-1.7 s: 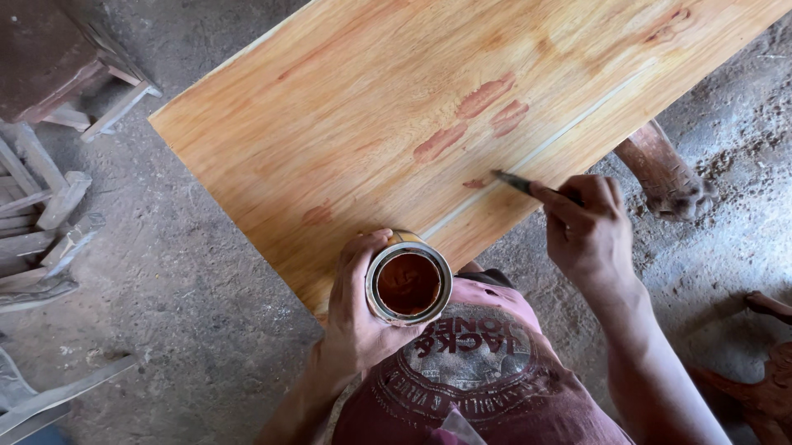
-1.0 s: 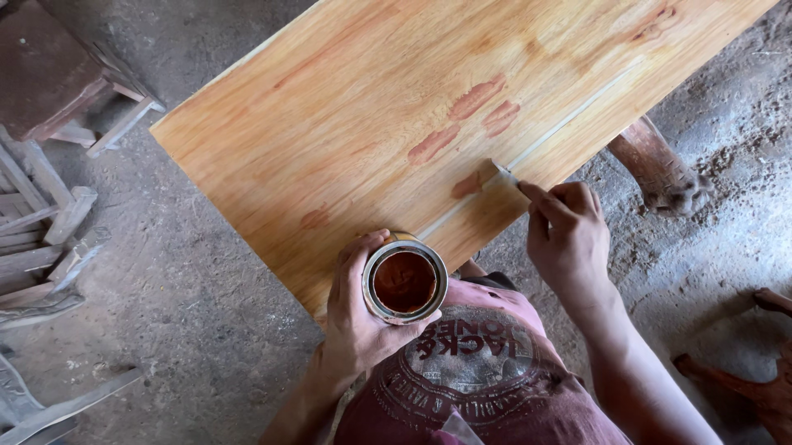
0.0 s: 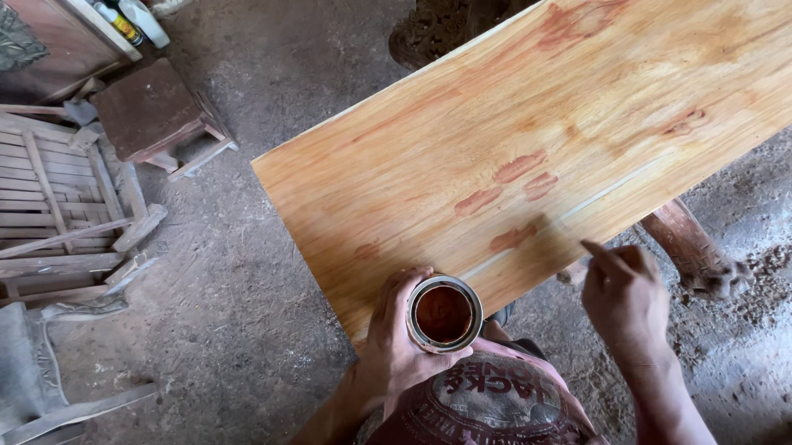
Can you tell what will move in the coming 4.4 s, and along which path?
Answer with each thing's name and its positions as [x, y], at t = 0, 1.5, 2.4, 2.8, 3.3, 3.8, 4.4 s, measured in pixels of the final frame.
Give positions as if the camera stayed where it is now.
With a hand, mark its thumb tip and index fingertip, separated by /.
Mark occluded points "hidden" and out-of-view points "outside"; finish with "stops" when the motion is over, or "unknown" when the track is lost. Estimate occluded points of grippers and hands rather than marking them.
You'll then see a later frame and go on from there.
open tin of reddish-brown wood filler: [443, 314] [444, 317] [443, 320] [472, 301] stops
narrow metal putty knife: [574, 237] [521, 265] [548, 254] [597, 217] [559, 251] [636, 224] [567, 270]
left hand: [470, 351]/[424, 273] [466, 353]/[426, 275] [466, 355]/[427, 276] [493, 334]/[456, 260] [487, 330]/[456, 253] stops
right hand: [584, 266]/[570, 255] [561, 269]/[548, 258] [570, 280]/[555, 265] [602, 245]/[593, 229] [596, 256]/[582, 243] [627, 238]/[615, 224] [586, 282]/[576, 269]

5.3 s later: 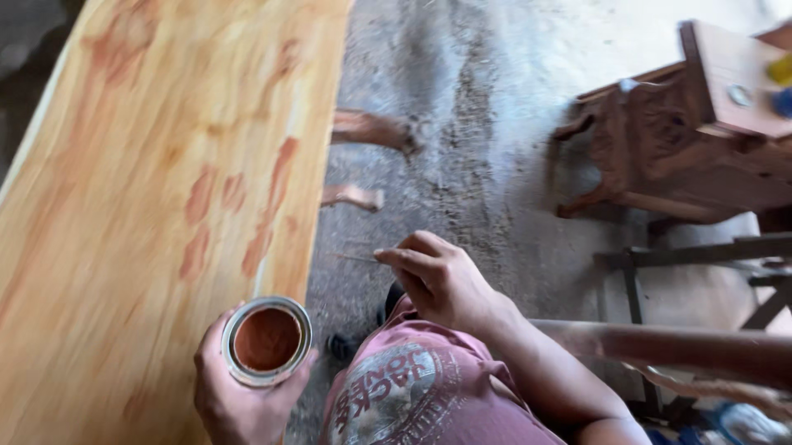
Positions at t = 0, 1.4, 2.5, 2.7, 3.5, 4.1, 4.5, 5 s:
open tin of reddish-brown wood filler: [266, 340] outside outside outside outside outside outside outside
narrow metal putty knife: [366, 257] outside outside outside outside outside stops
left hand: [311, 352]/[226, 314] outside outside outside outside outside outside outside
right hand: [403, 271]/[381, 255] outside outside outside outside outside stops

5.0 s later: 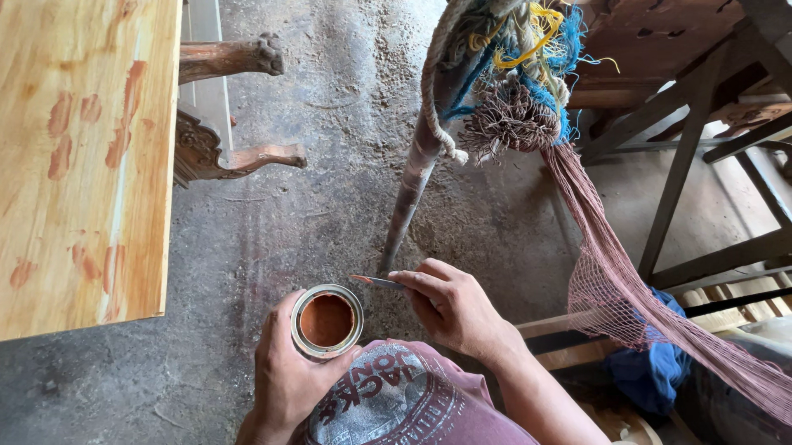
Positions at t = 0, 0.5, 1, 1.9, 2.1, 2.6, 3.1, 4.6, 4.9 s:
open tin of reddish-brown wood filler: [327, 320] [331, 320] [330, 317] [333, 315] [334, 314] [335, 314] [336, 312] [82, 194] [50, 150]
narrow metal putty knife: [385, 283] [389, 283] [385, 280] [387, 276] [388, 276] [391, 276] [392, 275] [132, 121] [90, 50]
left hand: [356, 347]/[302, 289] [362, 345]/[308, 287] [361, 343]/[306, 284] [365, 341]/[308, 281] [367, 340]/[309, 281] [369, 339]/[310, 281] [369, 338]/[311, 279] [130, 216]/[37, 169] [93, 170]/[4, 125]
right hand: [409, 294]/[391, 275] [414, 294]/[396, 275] [411, 290]/[392, 271] [413, 287]/[392, 267] [413, 287]/[393, 268] [415, 287]/[396, 267] [420, 288]/[399, 266] [164, 107]/[141, 101] [128, 42]/[101, 31]

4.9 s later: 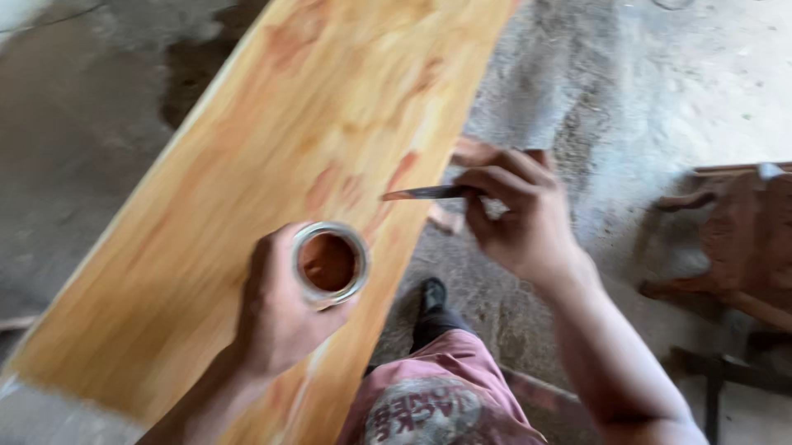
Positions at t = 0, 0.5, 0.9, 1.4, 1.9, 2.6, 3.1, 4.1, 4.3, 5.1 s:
open tin of reddish-brown wood filler: [329, 262] [438, 152] [413, 112] [400, 101] [406, 75] [409, 64] [411, 61] [411, 61] [408, 62] [391, 64]
narrow metal putty knife: [431, 193] [551, 118] [542, 122] [520, 123] [489, 138] [450, 137] [436, 165] [437, 146] [458, 112] [446, 116]
left hand: [350, 291]/[309, 227] [455, 188]/[424, 116] [431, 145]/[398, 81] [420, 132]/[385, 72] [423, 106]/[393, 47] [430, 90]/[397, 39] [430, 89]/[398, 39] [429, 88]/[398, 37] [427, 89]/[396, 41] [419, 81]/[380, 39]
right hand: [470, 200]/[458, 187] [577, 133]/[574, 114] [570, 141]/[568, 120] [543, 144]/[543, 126] [516, 155]/[507, 140] [478, 149]/[463, 143] [465, 167]/[449, 158] [466, 143]/[452, 139] [477, 141]/[462, 136] [458, 142]/[447, 119]

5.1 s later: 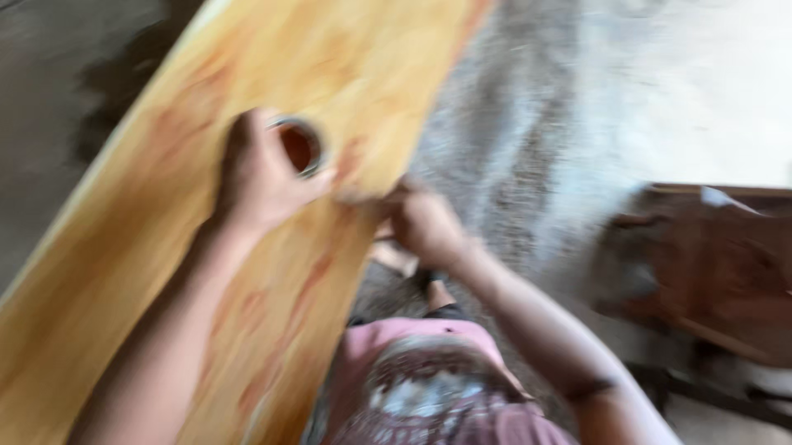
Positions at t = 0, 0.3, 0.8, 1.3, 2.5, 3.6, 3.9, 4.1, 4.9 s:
open tin of reddish-brown wood filler: [295, 147] [312, 176] [381, 223] [366, 225] stops
narrow metal putty knife: [365, 200] [440, 198] [483, 212] [473, 219] [452, 221] [448, 225] stops
left hand: [331, 162]/[278, 122] [336, 204]/[298, 135] [391, 257]/[378, 182] [376, 257]/[363, 185] [371, 255]/[356, 179] stops
right hand: [379, 229]/[366, 204] [468, 231]/[457, 209] [507, 245]/[498, 219] [496, 255]/[487, 228] [478, 253]/[468, 225] [471, 253]/[462, 229] stops

